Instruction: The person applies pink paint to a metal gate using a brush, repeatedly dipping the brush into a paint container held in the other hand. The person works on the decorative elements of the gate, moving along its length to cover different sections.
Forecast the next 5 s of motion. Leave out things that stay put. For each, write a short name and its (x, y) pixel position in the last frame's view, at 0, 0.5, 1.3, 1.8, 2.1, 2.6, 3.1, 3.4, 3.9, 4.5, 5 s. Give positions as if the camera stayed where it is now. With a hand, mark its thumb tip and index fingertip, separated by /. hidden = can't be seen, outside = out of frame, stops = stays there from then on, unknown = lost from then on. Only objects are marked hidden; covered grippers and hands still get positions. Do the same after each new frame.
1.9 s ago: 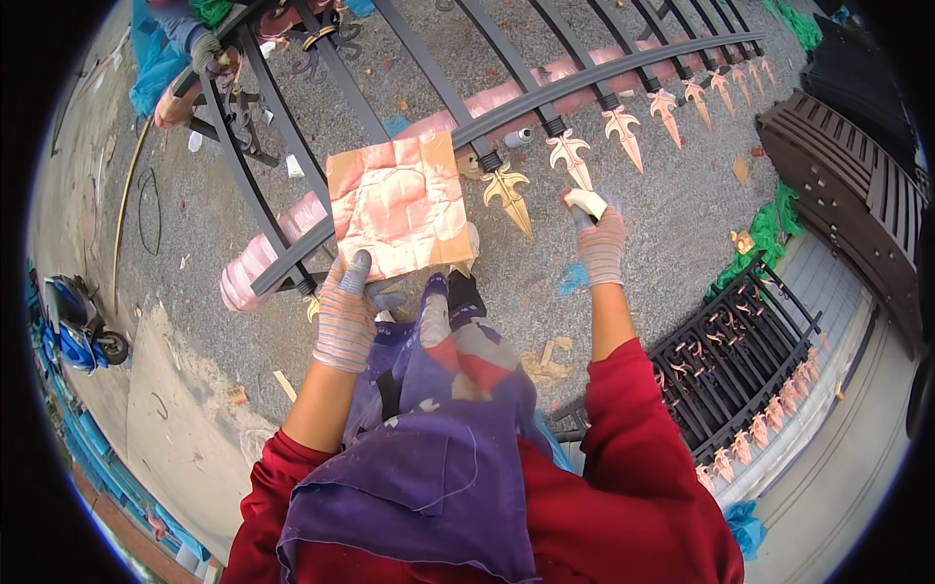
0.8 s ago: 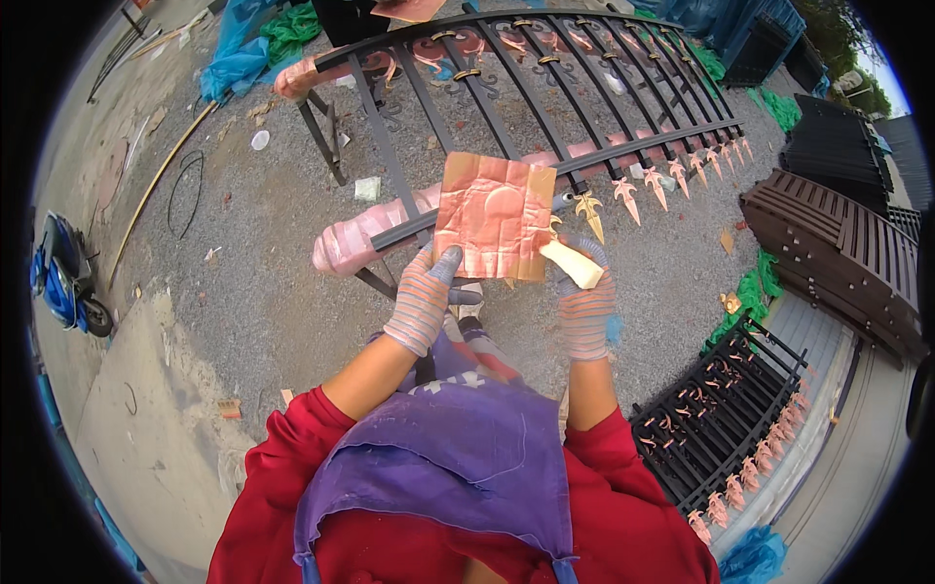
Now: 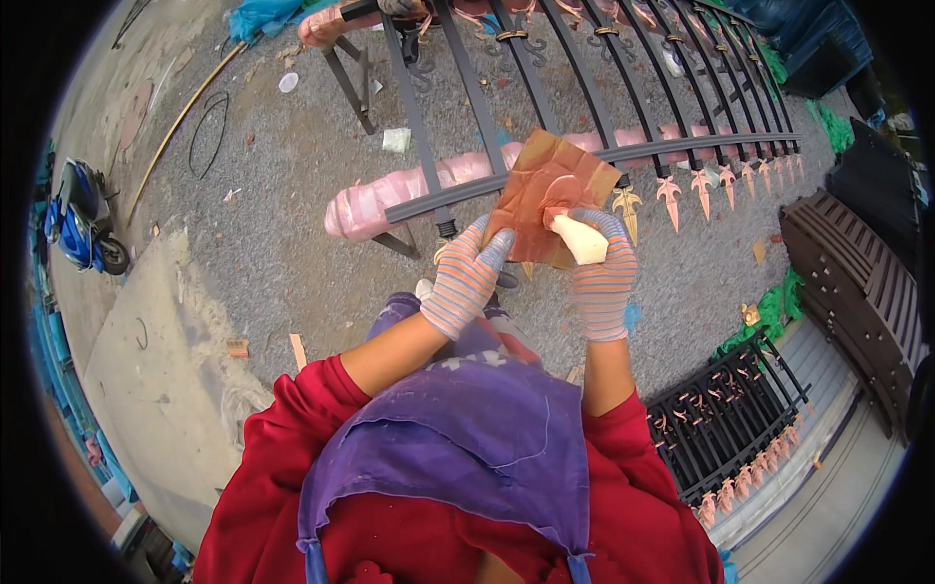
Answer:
cardboard palette with pink paint: (551, 200) (553, 207) (516, 205) (522, 199) (525, 197) stops
pale yellow sponge brush: (579, 238) (562, 252) (632, 219) (620, 211) (635, 208) (656, 212) (651, 214) (651, 212) (635, 201) (614, 206) (629, 205)
left hand: (507, 238)/(508, 224) (515, 242)/(512, 227) (486, 231)/(482, 226) (495, 222)/(490, 217) (503, 220)/(491, 219) (499, 217)/(491, 211) stops
right hand: (584, 248)/(582, 220) (574, 254)/(569, 234) (629, 219)/(630, 207) (629, 215)/(627, 203) (640, 213)/(638, 201) (652, 214)/(653, 200) (646, 213)/(647, 198) (647, 210)/(650, 200) (641, 204)/(638, 190) (616, 212)/(616, 194) (630, 212)/(631, 194)

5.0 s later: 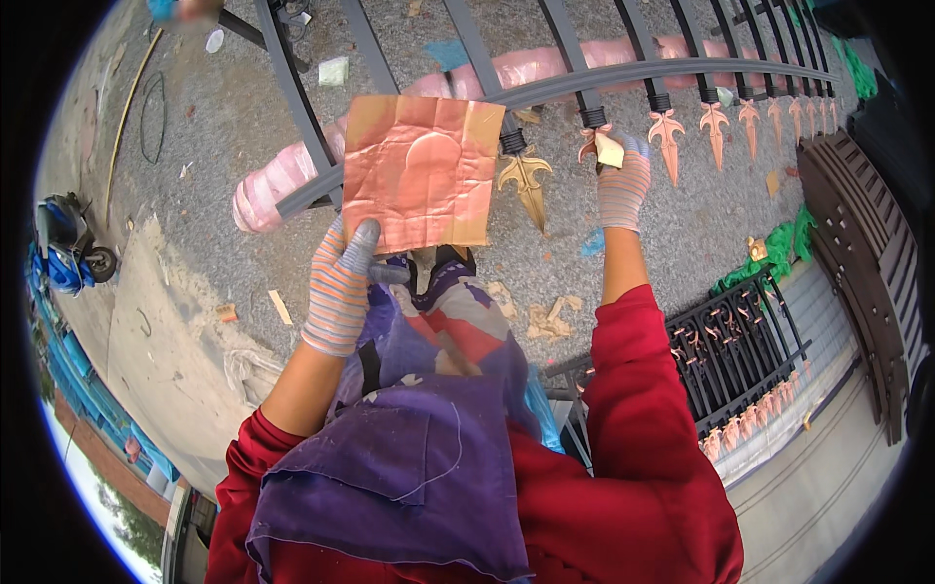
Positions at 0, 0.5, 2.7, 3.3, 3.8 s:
cardboard palette with pink paint: (421, 172) (427, 176) (427, 174) (436, 173) (439, 169)
pale yellow sponge brush: (608, 150) (607, 154) (619, 197) (604, 174) (606, 172)
right hand: (609, 159)/(610, 136) (610, 161)/(615, 145) (608, 198)/(623, 196) (599, 190)/(613, 178) (599, 179)/(614, 177)

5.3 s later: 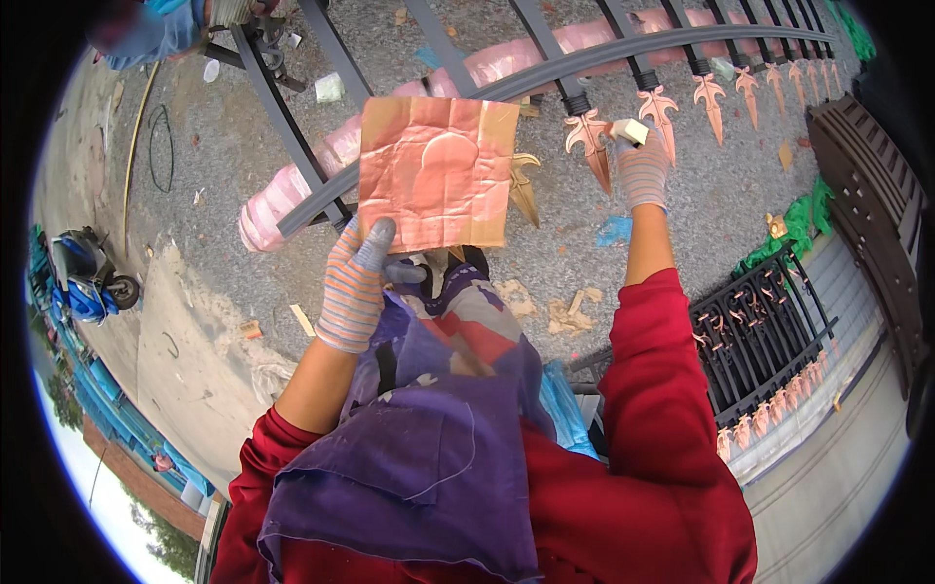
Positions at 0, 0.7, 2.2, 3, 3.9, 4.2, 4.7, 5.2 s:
cardboard palette with pink paint: (435, 172) (430, 175) (440, 173) (417, 161) (371, 181) (349, 194) stops
pale yellow sponge brush: (630, 131) (634, 179) (473, 234) (629, 131) (514, 171) (509, 168) (545, 158) (539, 158)
left hand: (390, 224)/(392, 207) (387, 227)/(392, 207) (393, 231)/(402, 210) (371, 209)/(380, 191) (332, 231)/(341, 214) (316, 241)/(325, 227) stops
right hand: (618, 132)/(630, 126) (624, 179)/(641, 175) (478, 243)/(491, 208) (626, 132)/(631, 128) (521, 172)/(520, 154) (515, 175)/(506, 154) (543, 163)/(544, 142) (553, 161)/(542, 140)

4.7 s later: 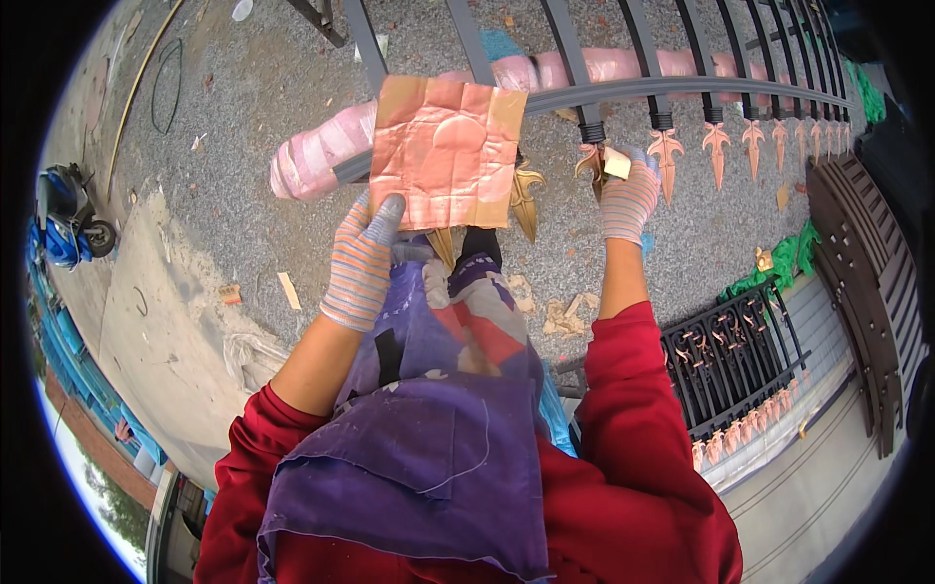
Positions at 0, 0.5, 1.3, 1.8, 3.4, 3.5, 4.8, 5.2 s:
pale yellow sponge brush: (615, 164) (607, 162) (642, 155) (642, 171) (603, 164) (584, 178) (613, 153) (607, 183)
right hand: (612, 168)/(618, 149) (619, 168)/(614, 147) (635, 163)/(636, 143) (642, 177)/(647, 161) (602, 182)/(602, 161) (584, 192)/(581, 170) (605, 170)/(619, 164) (604, 196)/(615, 189)

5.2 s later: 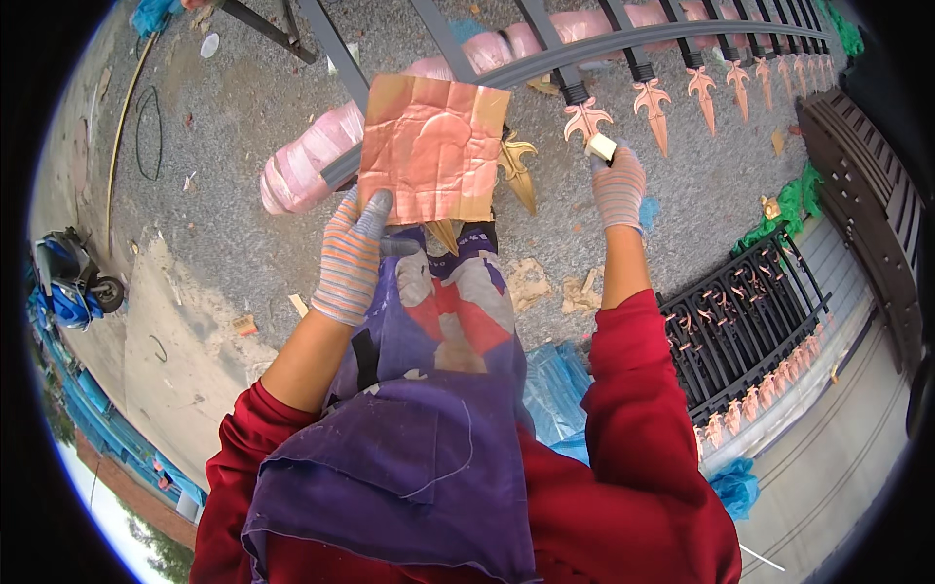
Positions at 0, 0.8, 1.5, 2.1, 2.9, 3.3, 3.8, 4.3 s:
pale yellow sponge brush: (600, 146) (628, 190) (597, 122) (603, 143) (599, 158) (610, 113) stops
right hand: (600, 159)/(610, 150) (613, 189)/(628, 189) (590, 138)/(604, 135) (597, 149)/(612, 146) (601, 169)/(610, 164) (602, 127)/(616, 127) (610, 123)/(623, 111) (595, 122)/(613, 115)

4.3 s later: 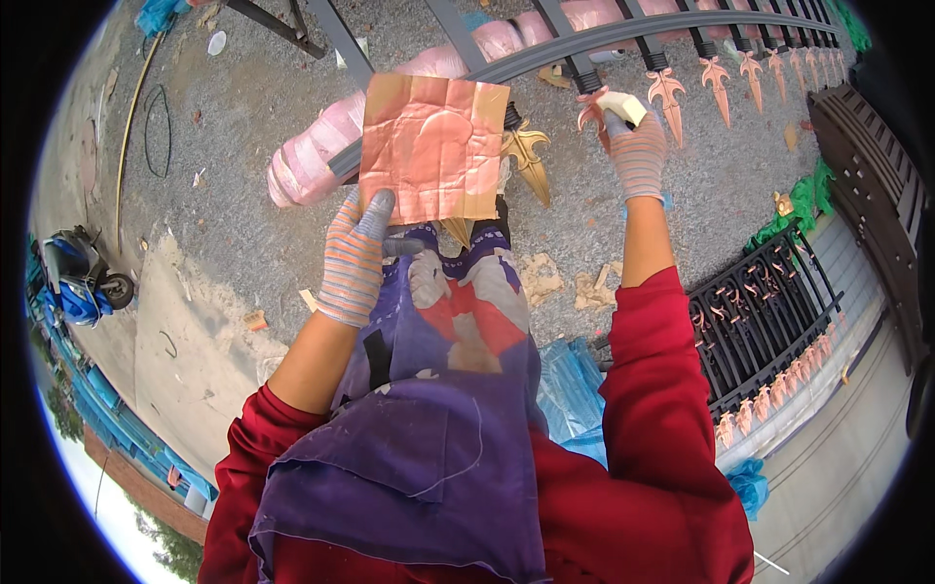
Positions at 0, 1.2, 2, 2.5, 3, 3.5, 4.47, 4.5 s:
cardboard palette with pink paint: (431, 149) (409, 155) (519, 144) (383, 136) (265, 185) (255, 199) (426, 162) (434, 162)
pale yellow sponge brush: (622, 107) (646, 195) (622, 252) (581, 241) (540, 250) (353, 278) (591, 229) (593, 228)
left hand: (387, 193)/(393, 179) (360, 218)/(364, 189) (450, 199)/(450, 163) (311, 195)/(334, 161) (221, 240)/(247, 204) (219, 260)/(246, 221) (355, 216)/(373, 183) (363, 214)/(380, 180)
right hand: (608, 116)/(626, 110) (634, 194)/(645, 200) (608, 252)/(620, 255) (564, 244)/(579, 247) (512, 251)/(538, 239) (340, 275)/(356, 255) (564, 238)/(568, 206) (567, 239)/(570, 206)

